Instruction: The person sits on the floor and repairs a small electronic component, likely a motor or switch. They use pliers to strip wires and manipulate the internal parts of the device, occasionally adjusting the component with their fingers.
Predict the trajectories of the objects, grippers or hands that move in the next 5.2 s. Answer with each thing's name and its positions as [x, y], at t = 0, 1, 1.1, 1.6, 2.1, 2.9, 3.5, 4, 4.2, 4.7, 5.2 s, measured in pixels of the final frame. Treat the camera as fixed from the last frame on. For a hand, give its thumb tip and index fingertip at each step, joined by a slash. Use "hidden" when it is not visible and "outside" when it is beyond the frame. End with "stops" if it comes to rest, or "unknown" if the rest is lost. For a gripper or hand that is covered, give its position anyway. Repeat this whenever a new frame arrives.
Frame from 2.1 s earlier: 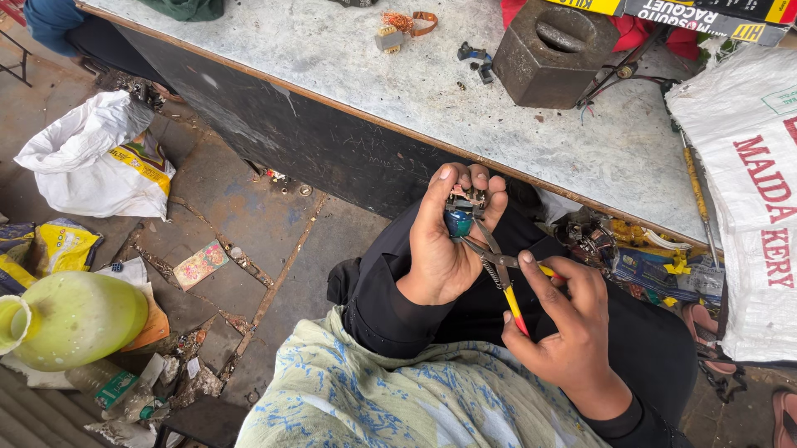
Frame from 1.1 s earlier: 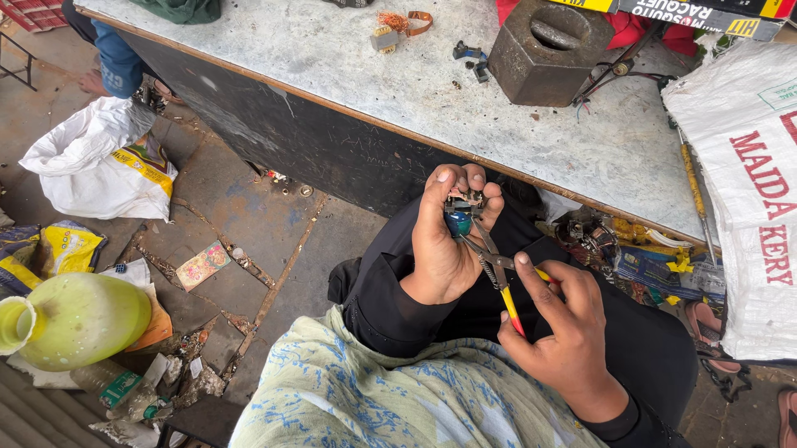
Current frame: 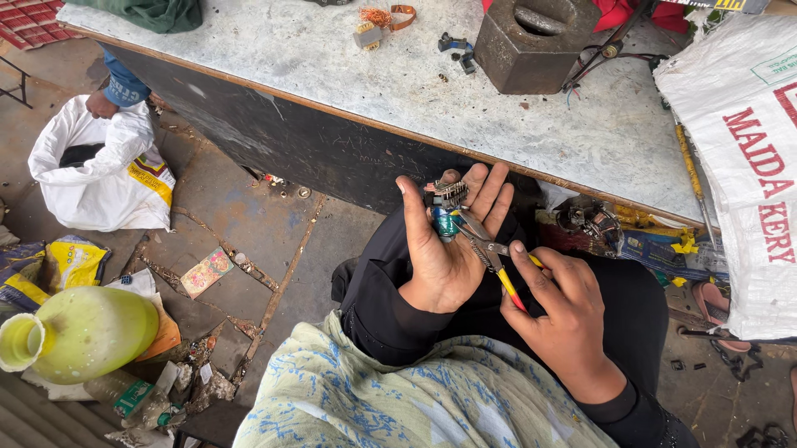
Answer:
small green-taped transformer with metal pins: [446, 209] [449, 198] [454, 197] [493, 214] [493, 208] [498, 223] [495, 228] [493, 225] [495, 224] [527, 272] [496, 230]
pliers with red and yellow handles: [501, 258] [578, 185] [598, 156] [612, 137] stops
left hand: [398, 181]/[453, 182] [417, 165]/[457, 180] [421, 167]/[456, 177] [474, 191]/[497, 187] [513, 215]/[498, 194] [510, 221]/[508, 208] [502, 217]/[505, 209] [508, 223]/[502, 211] [507, 219]/[503, 211] [532, 267]/[533, 250] [504, 219]/[506, 203]
right hand: [510, 289]/[514, 247] [568, 227]/[596, 176] [593, 193]/[615, 153] [500, 247]/[508, 219] [508, 235]/[517, 227] [508, 237]/[517, 234] [512, 244]/[514, 227] [506, 242]/[507, 236] [509, 239]/[512, 234] [541, 217]/[545, 219] [509, 242]/[511, 233]

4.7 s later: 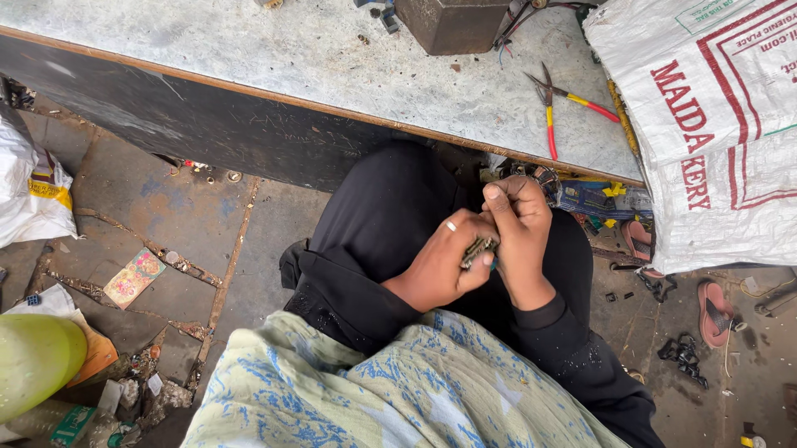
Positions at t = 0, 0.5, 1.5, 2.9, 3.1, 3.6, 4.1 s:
small green-taped transformer with metal pins: [479, 251] [444, 211] [480, 188] [480, 193] [482, 190] [474, 215] [473, 205]
left hand: [485, 248]/[484, 230] [451, 200]/[452, 180] [467, 215]/[463, 195] [452, 202]/[454, 197] [452, 205]/[456, 198] [465, 230]/[473, 180] [464, 222]/[465, 197]
right hand: [489, 191]/[493, 193] [459, 222]/[461, 211] [484, 206]/[494, 205] [502, 200]/[502, 196] [506, 194]/[501, 183] [502, 203]/[494, 201] [489, 198]/[484, 183]

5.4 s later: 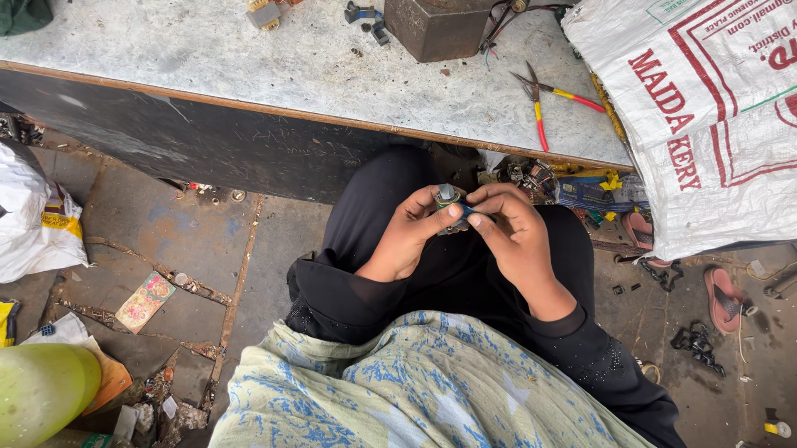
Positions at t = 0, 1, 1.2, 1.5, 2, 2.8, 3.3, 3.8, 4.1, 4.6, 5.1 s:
small green-taped transformer with metal pins: [451, 209] [450, 207] [463, 212] [469, 218] [467, 226] [444, 224] [357, 209] [419, 215] [426, 230] [420, 232] [466, 256]
left hand: [452, 208]/[459, 198] [430, 187]/[467, 191] [438, 189]/[477, 202] [450, 203]/[476, 204] [457, 213]/[477, 206] [453, 227]/[458, 206] [361, 202]/[358, 181] [421, 205]/[422, 191] [438, 224]/[437, 210] [424, 205]/[429, 205] [451, 229]/[463, 220]
right hand: [473, 219]/[475, 215] [502, 223]/[505, 224] [525, 214]/[524, 214] [535, 207]/[534, 205] [569, 196]/[568, 197] [562, 208]/[564, 208] [745, 205]/[752, 197] [455, 233]/[460, 200] [491, 206]/[494, 204] [494, 220]/[501, 183] [479, 233]/[469, 228]

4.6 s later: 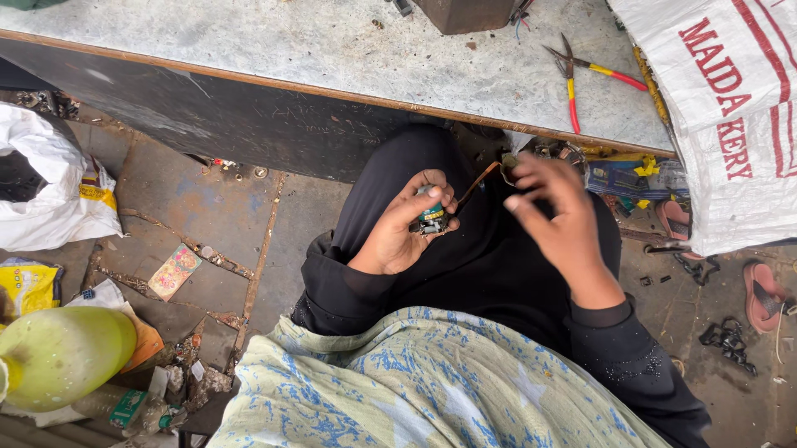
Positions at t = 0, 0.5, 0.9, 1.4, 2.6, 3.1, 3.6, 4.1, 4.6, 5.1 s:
small green-taped transformer with metal pins: [432, 214] [483, 238] [481, 236] [456, 187] [486, 240] [416, 157] [457, 191] [454, 192] [468, 203] [463, 203]
left hand: [437, 186]/[442, 185] [467, 210]/[481, 200] [473, 236]/[484, 212] [461, 203]/[454, 179] [474, 259]/[483, 228] [396, 158]/[422, 149] [433, 176]/[470, 168] [456, 196]/[469, 181] [464, 197]/[484, 195] [464, 202]/[488, 194]
right hand: [513, 200]/[522, 159] [495, 216]/[484, 210] [581, 181]/[569, 176] [489, 235]/[484, 209] [527, 187]/[522, 176] [489, 210]/[481, 201] [525, 179]/[516, 184] [503, 223]/[491, 231] [553, 200]/[534, 212] [557, 169]/[540, 187]

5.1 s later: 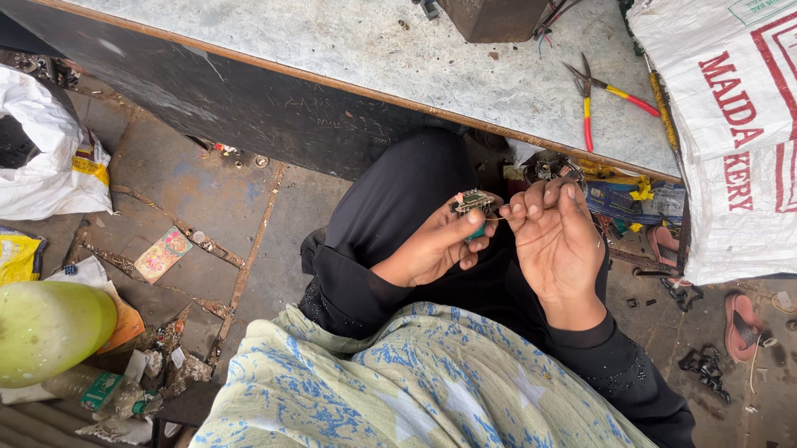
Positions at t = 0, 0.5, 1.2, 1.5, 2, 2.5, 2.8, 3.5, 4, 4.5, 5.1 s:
small green-taped transformer with metal pins: [474, 212] [487, 226] [483, 209] [470, 199] [458, 192] [440, 178] [443, 178] [415, 177] [421, 182] [423, 194] [433, 205]
pliers with red and yellow handles: [595, 92] [595, 92] [595, 92] [595, 92] [595, 92] [595, 92] [595, 92] [588, 165] [448, 264] [441, 269] [443, 262]
left hand: [476, 210]/[498, 205] [496, 244]/[505, 213] [476, 211]/[497, 185] [465, 195]/[489, 179] [444, 178]/[475, 175] [428, 185]/[448, 149] [428, 177]/[451, 143] [394, 165]/[435, 148] [399, 165]/[433, 135] [400, 179]/[429, 149] [400, 192]/[437, 169]
right hand: [571, 186]/[553, 202] [578, 183]/[565, 203] [581, 213]/[563, 225] [498, 262]/[495, 266] [504, 255]/[510, 243] [585, 217]/[603, 167] [549, 151]/[610, 90] [574, 183]/[597, 152] [471, 291]/[448, 258] [457, 295]/[445, 252] [461, 268]/[467, 229]

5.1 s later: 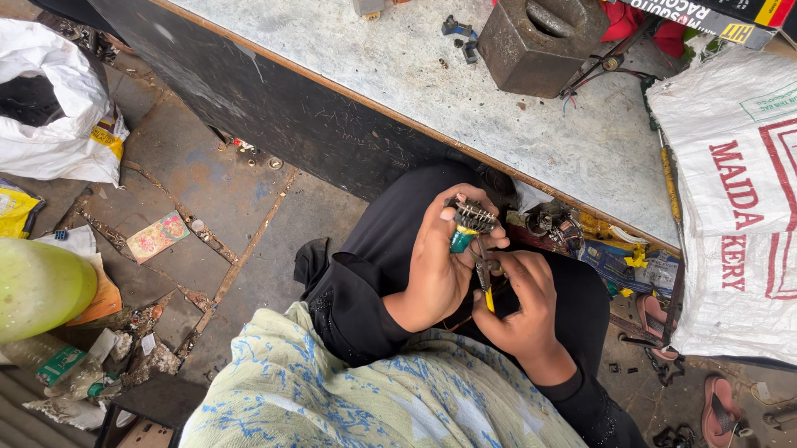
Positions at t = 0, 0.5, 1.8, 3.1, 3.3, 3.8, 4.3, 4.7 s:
small green-taped transformer with metal pins: [470, 227] [464, 217] [463, 207] [492, 228] [497, 223] [494, 214] [509, 245] [524, 277]
pliers with red and yellow handles: [484, 277] [486, 275] [582, 173] [588, 145] stops
left hand: [442, 209]/[478, 194] [450, 215]/[469, 190] [448, 191]/[481, 182] [482, 230]/[491, 183] [484, 234]/[499, 197] [482, 228]/[490, 199] [510, 260]/[518, 222] [524, 292]/[537, 261]
right hand: [480, 292]/[493, 255] [480, 305]/[473, 286] [572, 192]/[598, 157] [591, 198]/[594, 183] [564, 209]/[568, 194] [524, 257]/[514, 241] [583, 261]/[563, 248] [621, 222]/[596, 219]

